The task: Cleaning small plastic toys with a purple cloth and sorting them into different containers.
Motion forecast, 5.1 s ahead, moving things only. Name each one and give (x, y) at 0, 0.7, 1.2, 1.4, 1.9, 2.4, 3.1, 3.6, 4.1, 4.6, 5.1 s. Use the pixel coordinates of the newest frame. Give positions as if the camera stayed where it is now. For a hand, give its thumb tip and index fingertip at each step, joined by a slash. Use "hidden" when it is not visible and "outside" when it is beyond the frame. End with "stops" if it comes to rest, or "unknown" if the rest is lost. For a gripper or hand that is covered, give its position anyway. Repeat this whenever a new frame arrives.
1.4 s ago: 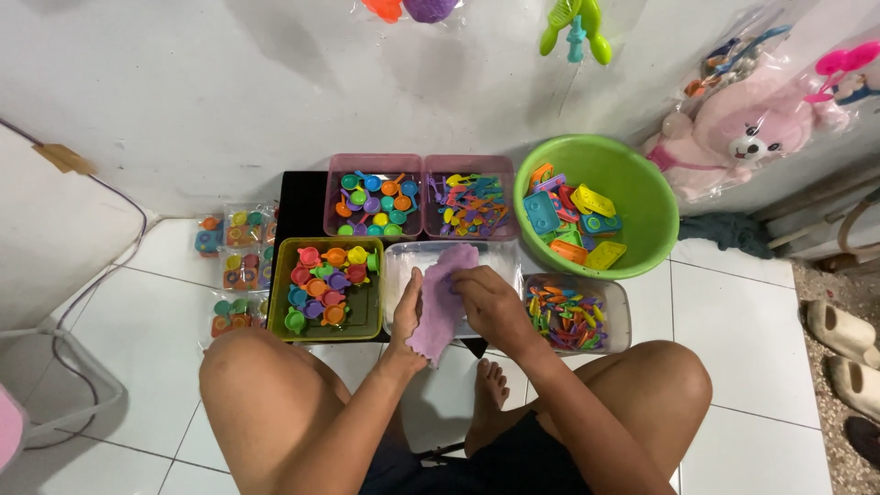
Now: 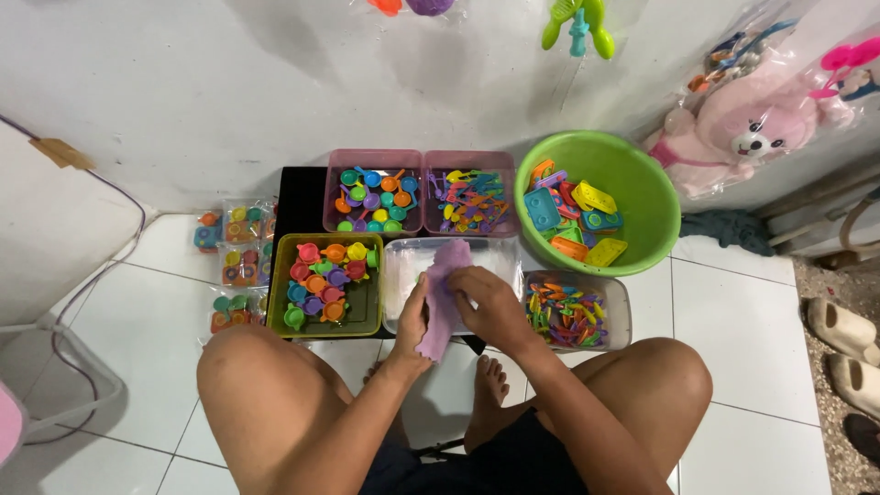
purple cloth: (441, 300) (418, 275) (425, 279) (423, 279) (421, 278) (406, 274) (406, 278) (438, 296) (431, 301) (432, 301) (434, 308)
small yellow toy utensil: hidden hidden hidden hidden hidden hidden hidden (486, 275) (441, 299) (449, 280) (449, 278)
small purple toy utensil: hidden (474, 284) (472, 293) (472, 297) (470, 306) stops
left hand: (420, 275)/(451, 264) (369, 253)/(398, 252) (391, 263)/(409, 259) (393, 267)/(407, 268) (402, 271)/(426, 275) (327, 288)/(356, 294) (324, 301)/(356, 312) (405, 253)/(444, 271) (399, 256)/(437, 269) (398, 262)/(430, 275) (402, 266)/(430, 284)
right hand: (457, 290)/(446, 289) (482, 284)/(476, 279) (433, 347)/(432, 316) (434, 322)/(429, 319) (564, 303)/(568, 309) (547, 295)/(552, 298) (553, 302)/(553, 300) (486, 284)/(490, 276) (453, 304)/(441, 302) (457, 289)/(447, 284) (455, 289)/(447, 283)

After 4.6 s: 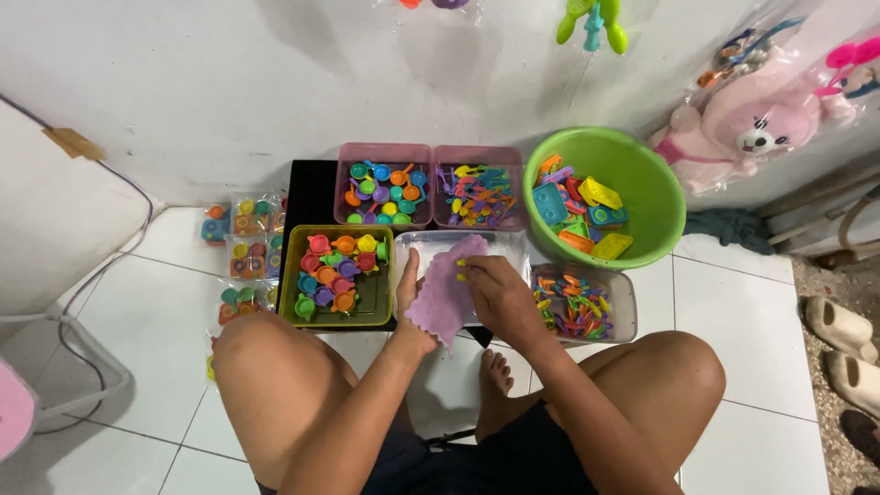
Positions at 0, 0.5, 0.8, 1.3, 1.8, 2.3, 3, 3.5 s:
purple cloth: (444, 289) (446, 296) (448, 294) (447, 291) (448, 290) (445, 289) (442, 289) (407, 251)
small yellow toy utensil: (462, 268) (461, 266) (469, 263) (462, 267) (466, 257) (447, 274) (443, 273) (479, 269)
left hand: (411, 250)/(442, 264) (415, 254)/(442, 272) (418, 250)/(445, 269) (417, 247)/(449, 262) (418, 251)/(453, 261) (420, 255)/(448, 265) (427, 252)/(448, 258) (397, 267)/(405, 250)
right hand: (469, 277)/(460, 272) (467, 277)/(460, 271) (471, 275)/(467, 268) (469, 276)/(461, 273) (479, 269)/(467, 265) (461, 282)/(446, 281) (455, 282)/(443, 280) (477, 275)/(479, 267)

